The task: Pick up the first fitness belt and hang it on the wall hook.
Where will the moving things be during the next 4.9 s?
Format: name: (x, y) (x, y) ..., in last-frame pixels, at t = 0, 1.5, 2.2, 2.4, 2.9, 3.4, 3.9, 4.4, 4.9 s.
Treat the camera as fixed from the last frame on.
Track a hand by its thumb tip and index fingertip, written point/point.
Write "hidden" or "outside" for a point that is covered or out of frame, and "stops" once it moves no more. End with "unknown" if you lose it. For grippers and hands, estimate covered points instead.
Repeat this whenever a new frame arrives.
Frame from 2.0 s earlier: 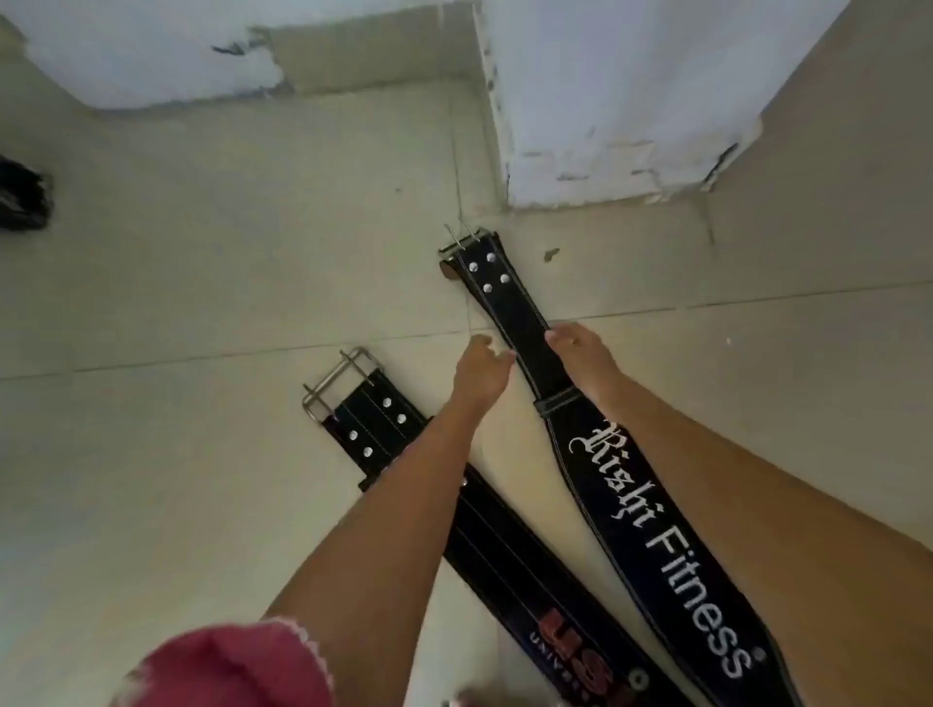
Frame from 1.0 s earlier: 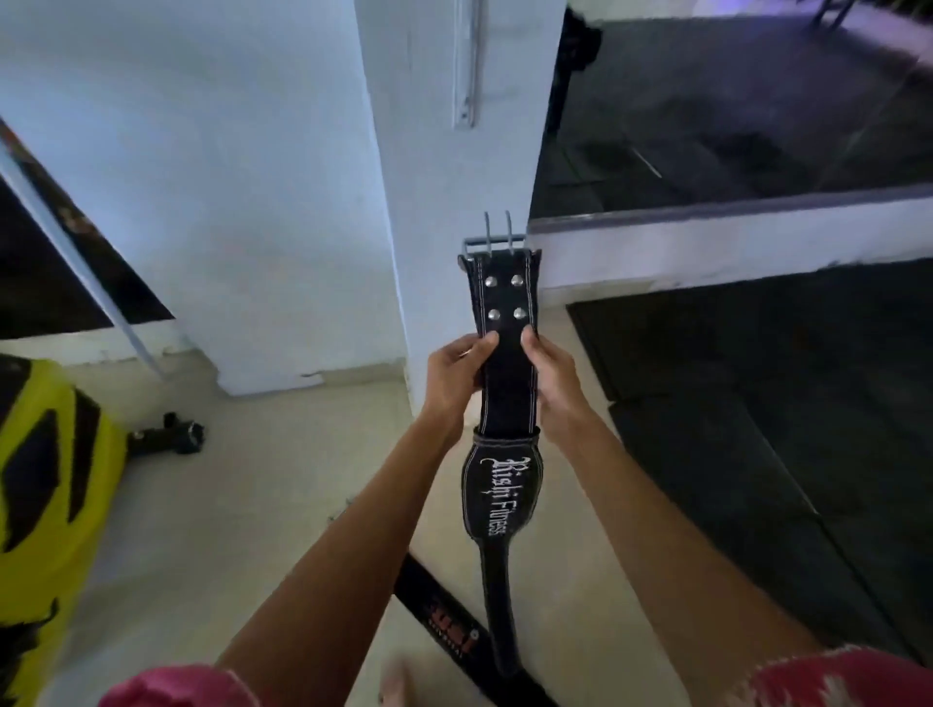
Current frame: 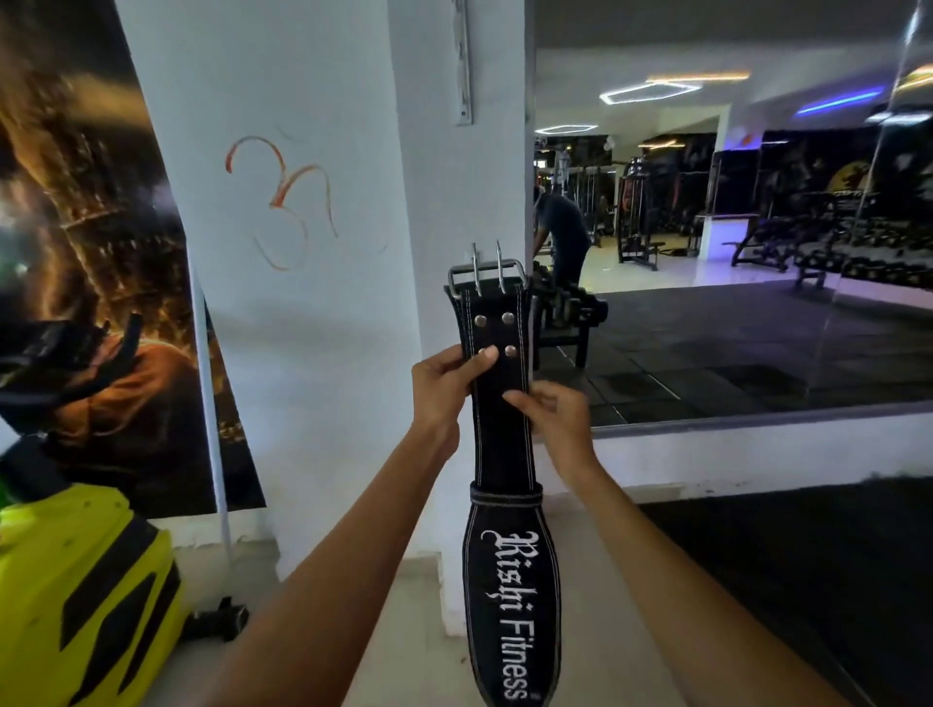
black Rishi Fitness belt: (513, 609) (486, 556) (499, 538) (498, 536) (498, 538) (488, 539) (485, 579) (470, 607) (494, 610)
left hand: (495, 354)/(498, 349) (476, 395)/(482, 376) (478, 426)/(483, 427) (472, 495)/(476, 489) (490, 370)/(489, 370) (480, 357)/(483, 350) (488, 449)/(499, 437) (475, 359)/(480, 356) (475, 344)/(478, 360)
right hand: (503, 396)/(503, 401) (499, 379)/(489, 370) (498, 390)/(498, 395) (498, 390)/(498, 392) (494, 420)/(494, 408) (494, 440)/(496, 434) (561, 328)/(500, 360) (488, 324)/(475, 341) (495, 333)/(476, 350)

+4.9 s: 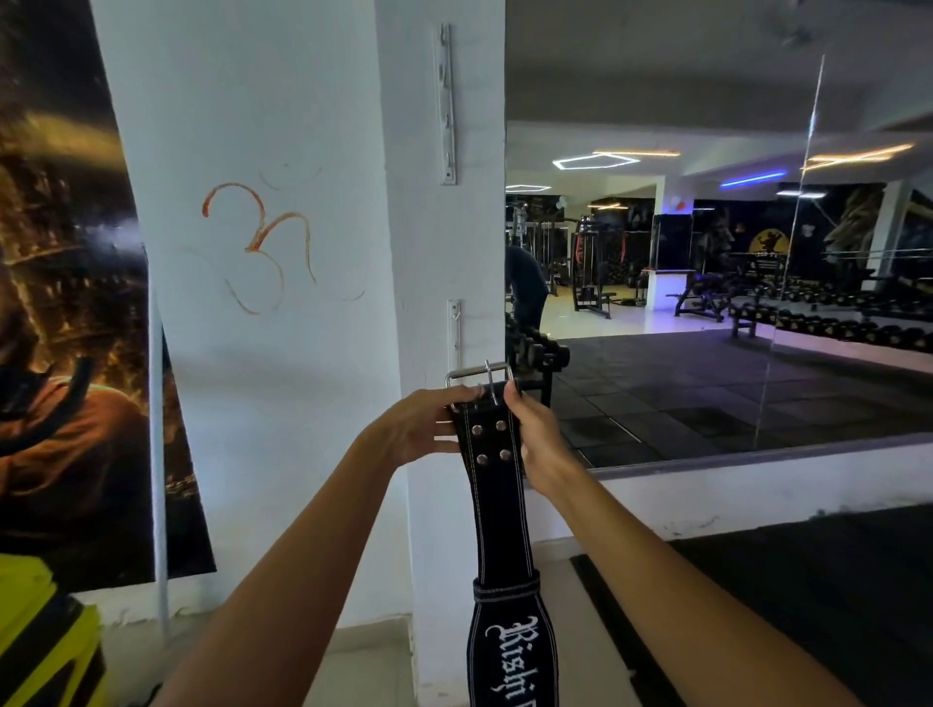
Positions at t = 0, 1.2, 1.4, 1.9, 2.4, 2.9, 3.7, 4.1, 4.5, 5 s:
black Rishi Fitness belt: (513, 673) (463, 566) (460, 458) (459, 263) (450, 227) (452, 232) (452, 242) (454, 306) (461, 334) (458, 338)
left hand: (483, 393)/(484, 408) (424, 291)/(421, 316) (422, 260)/(442, 291) (430, 118)/(439, 159) (424, 113)/(423, 130) (443, 132)/(445, 158) (440, 124)/(442, 149) (447, 217)/(452, 217) (442, 313)/(445, 316) (417, 456)/(421, 458)
right hand: (501, 382)/(481, 398) (485, 293)/(465, 333) (480, 257)/(466, 296) (476, 117)/(464, 149) (464, 111)/(461, 126) (448, 128)/(452, 156) (445, 127)/(445, 144) (458, 223)/(454, 218) (471, 318)/(473, 315) (459, 433)/(462, 434)

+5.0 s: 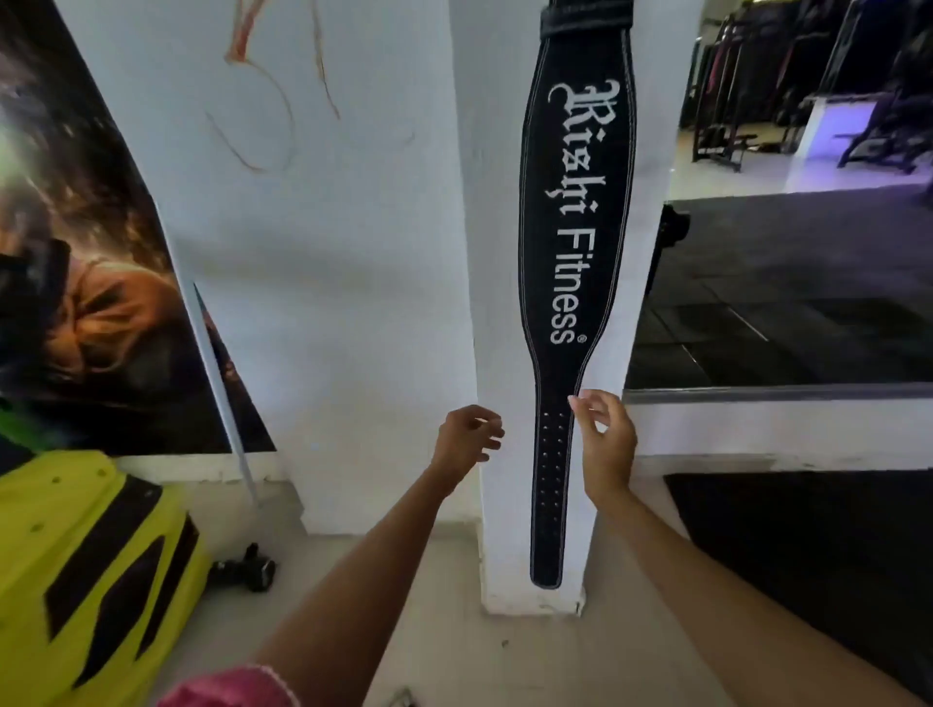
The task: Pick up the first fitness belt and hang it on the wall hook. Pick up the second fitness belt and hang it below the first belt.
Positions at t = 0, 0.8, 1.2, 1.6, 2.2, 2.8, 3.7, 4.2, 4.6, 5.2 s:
wide black USI belt: (401, 698) (401, 698) outside outside (421, 614) outside (475, 610) (506, 692) outside (478, 648)
left hand: (494, 425)/(501, 428) outside outside (370, 669)/(377, 677) (413, 599)/(418, 573) (438, 504)/(439, 479) (373, 349)/(366, 357) (432, 653)/(448, 633) outside (390, 398)/(389, 392)
right hand: (571, 399)/(575, 397) outside outside (402, 675)/(410, 676) (444, 447)/(442, 456) (466, 420)/(459, 422) (484, 634)/(477, 605) (508, 424)/(486, 399) (506, 436)/(494, 437) (468, 684)/(482, 615)

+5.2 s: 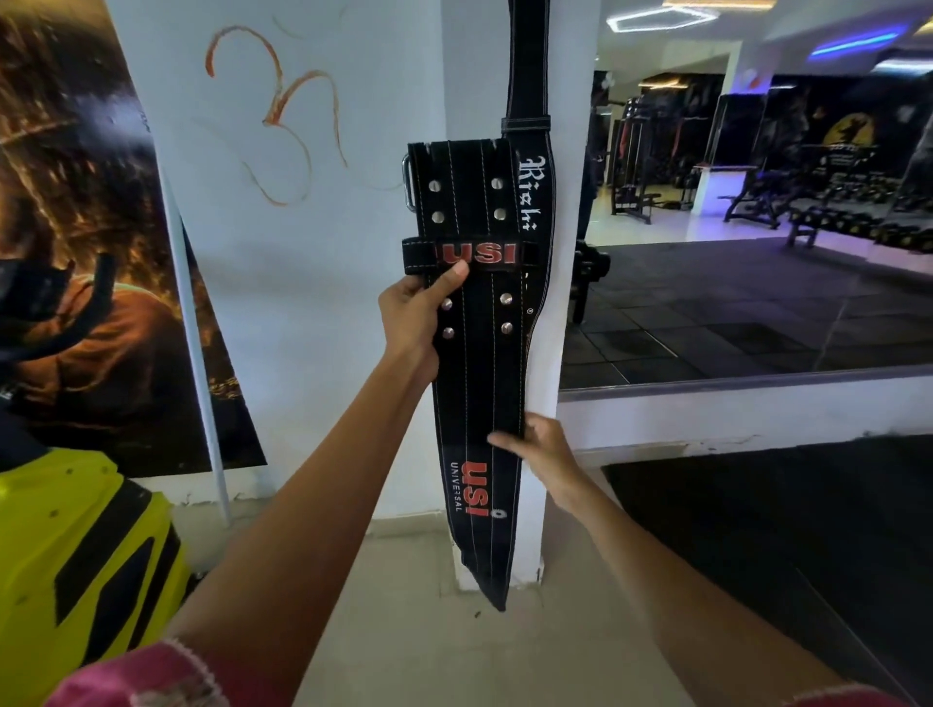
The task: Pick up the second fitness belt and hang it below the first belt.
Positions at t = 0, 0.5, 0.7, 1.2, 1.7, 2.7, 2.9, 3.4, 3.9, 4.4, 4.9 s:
wide black USI belt: (480, 484) (479, 501) (477, 553) (475, 532) (501, 520) (490, 277) (500, 185) (519, 74) (521, 77) (518, 76) (516, 163)
left hand: (468, 273)/(464, 275) (461, 279)/(456, 278) (470, 316)/(467, 297) (442, 263)/(451, 252) (464, 263)/(469, 275) outside/(480, 21) outside outside outside outside outside
right hand: (488, 437)/(490, 419) (497, 413)/(494, 409) (531, 256)/(496, 278) (510, 242)/(481, 254) (532, 229)/(496, 250) outside/(541, 32) outside outside outside outside outside

